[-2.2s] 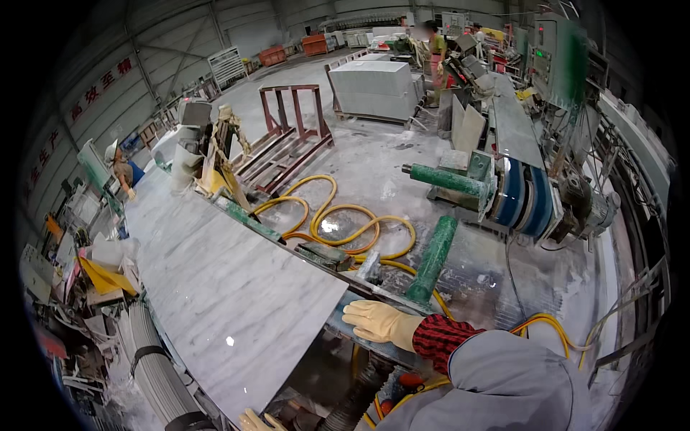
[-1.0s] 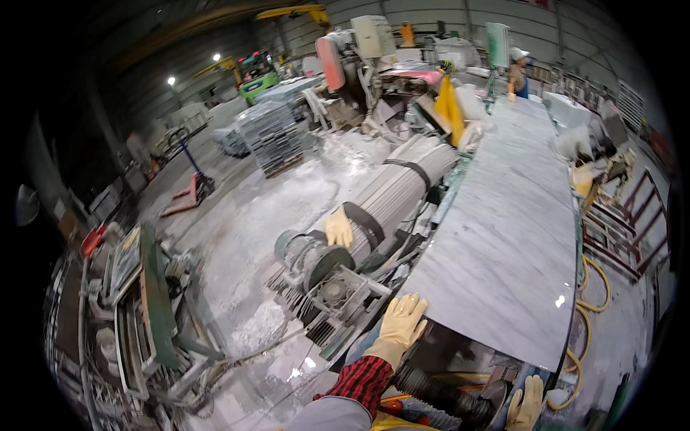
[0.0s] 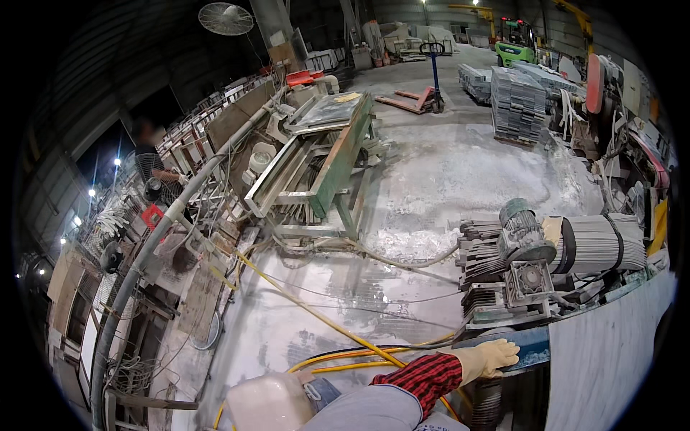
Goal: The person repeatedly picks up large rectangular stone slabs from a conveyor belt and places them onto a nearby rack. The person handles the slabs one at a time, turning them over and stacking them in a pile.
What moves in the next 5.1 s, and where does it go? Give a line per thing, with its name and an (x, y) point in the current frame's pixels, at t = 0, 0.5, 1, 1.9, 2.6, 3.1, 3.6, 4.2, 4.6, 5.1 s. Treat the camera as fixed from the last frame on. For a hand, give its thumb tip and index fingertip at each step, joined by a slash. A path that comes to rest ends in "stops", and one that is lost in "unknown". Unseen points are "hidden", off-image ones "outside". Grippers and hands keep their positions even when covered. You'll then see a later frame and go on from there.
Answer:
left hand: (496, 377)/(516, 359) (493, 377)/(513, 360) (492, 376)/(512, 359) (488, 377)/(509, 359) (484, 377)/(507, 359) (483, 377)/(505, 359) (480, 377)/(502, 359) (502, 359)/(518, 346) (543, 343)/(554, 335) (539, 351)/(551, 340)

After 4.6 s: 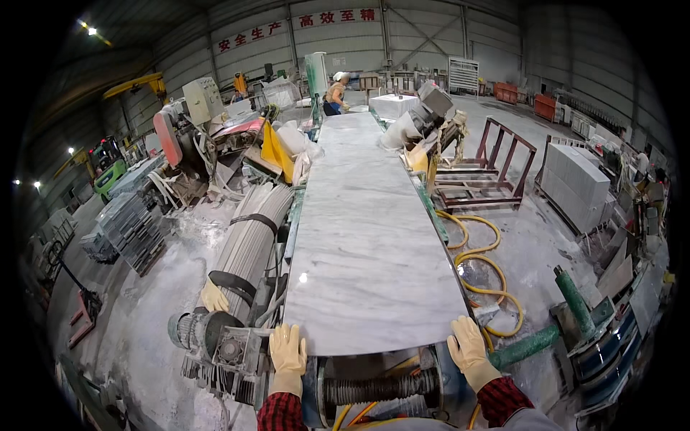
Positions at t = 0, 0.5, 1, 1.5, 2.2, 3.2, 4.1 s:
left hand: (303, 341)/(297, 329) (310, 345)/(302, 333) (311, 348)/(302, 334) (309, 349)/(301, 335) (303, 353)/(296, 339) (302, 356)/(294, 343) (302, 360)/(294, 347)
right hand: (453, 339)/(456, 325) (452, 337)/(453, 323) (453, 340)/(455, 324) (455, 343)/(456, 329) (452, 346)/(455, 333) (453, 348)/(455, 336) (454, 352)/(456, 341)

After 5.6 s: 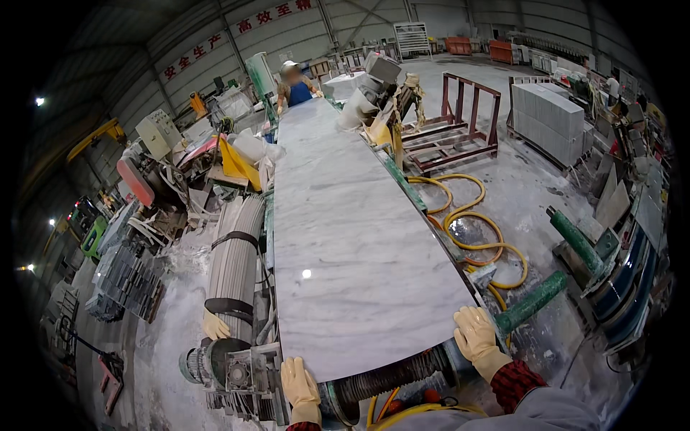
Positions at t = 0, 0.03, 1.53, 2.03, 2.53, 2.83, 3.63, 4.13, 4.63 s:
white-grey rectangular marble slab: (367, 320) (367, 320) (367, 320) (367, 320) (367, 320) (379, 334) (399, 372) (420, 368) (515, 321)
left hand: (306, 371)/(298, 360) (306, 371)/(299, 360) (306, 377)/(298, 366) (300, 380)/(294, 368) (299, 380)/(292, 367) (305, 379)/(296, 365) (339, 394)/(332, 372) (350, 359)/(332, 348) (410, 330)/(395, 329)
right hand: (459, 331)/(459, 318) (459, 331)/(459, 318) (462, 335)/(461, 322) (460, 338)/(462, 323) (454, 347)/(455, 336) (396, 383)/(396, 379) (410, 410)/(408, 414) (390, 422)/(398, 415) (497, 372)/(494, 374)

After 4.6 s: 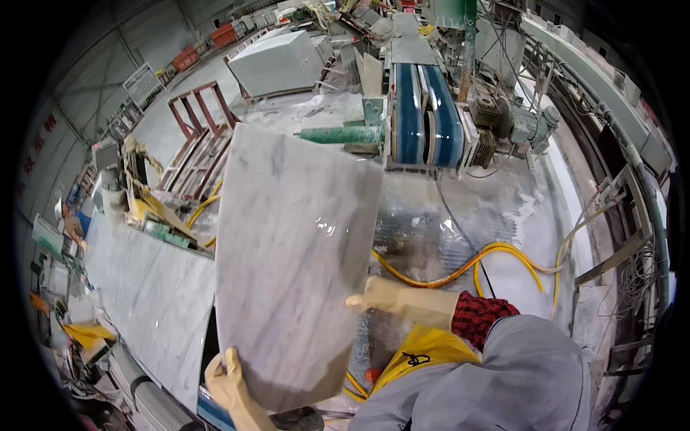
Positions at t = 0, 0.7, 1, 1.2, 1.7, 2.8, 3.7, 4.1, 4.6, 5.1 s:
white-grey rectangular marble slab: (296, 264) (423, 194) (428, 185) (426, 171) (425, 140) (421, 100) (420, 88) (421, 96) (426, 86) (426, 86)
left hand: (230, 349)/(230, 356) (376, 206)/(380, 216) (382, 190)/(383, 201) (383, 179)/(381, 193) (386, 205)/(385, 217) (390, 143)/(396, 150) (393, 122)/(395, 123) (391, 126)/(394, 128) (408, 108)/(408, 106) (421, 122)/(424, 114)
right hand: (345, 302)/(352, 302) (453, 180)/(454, 185) (453, 167)/(456, 174) (455, 157)/(456, 169) (463, 214)/(470, 225) (449, 147)/(440, 156) (448, 128)/(441, 134) (446, 127)/(439, 134) (421, 133)/(426, 137) (437, 138)/(438, 141)

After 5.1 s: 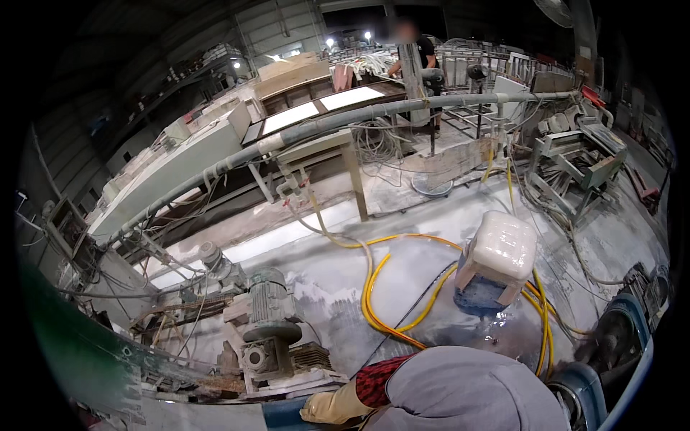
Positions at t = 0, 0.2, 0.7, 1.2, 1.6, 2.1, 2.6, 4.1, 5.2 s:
right hand: (311, 419)/(311, 415) (315, 424)/(309, 419) (311, 420)/(303, 415) (317, 418)/(306, 417) (325, 408)/(305, 406) (317, 405)/(292, 402) (314, 405)/(293, 403) (324, 423)/(312, 422) (293, 407)/(279, 404)

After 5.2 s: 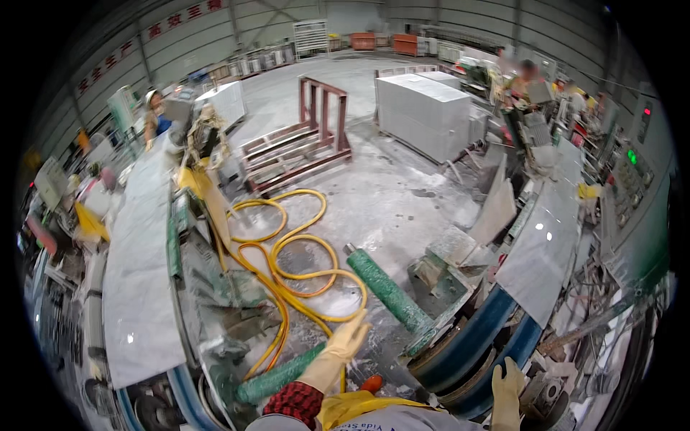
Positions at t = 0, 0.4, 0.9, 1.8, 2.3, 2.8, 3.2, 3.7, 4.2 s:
left hand: (367, 328)/(366, 311) (168, 404)/(145, 393) (194, 422)/(167, 415) (176, 409)/(163, 385) (157, 416)/(158, 410) (158, 420)/(159, 413) (154, 430)/(156, 424) outside outside
right hand: (498, 368)/(508, 359) (480, 366)/(491, 351) (485, 351)/(494, 339) (217, 292)/(224, 283) (176, 382)/(172, 372) (178, 389)/(170, 377) (190, 376)/(180, 361) (177, 383)/(167, 369) (184, 383)/(176, 368)

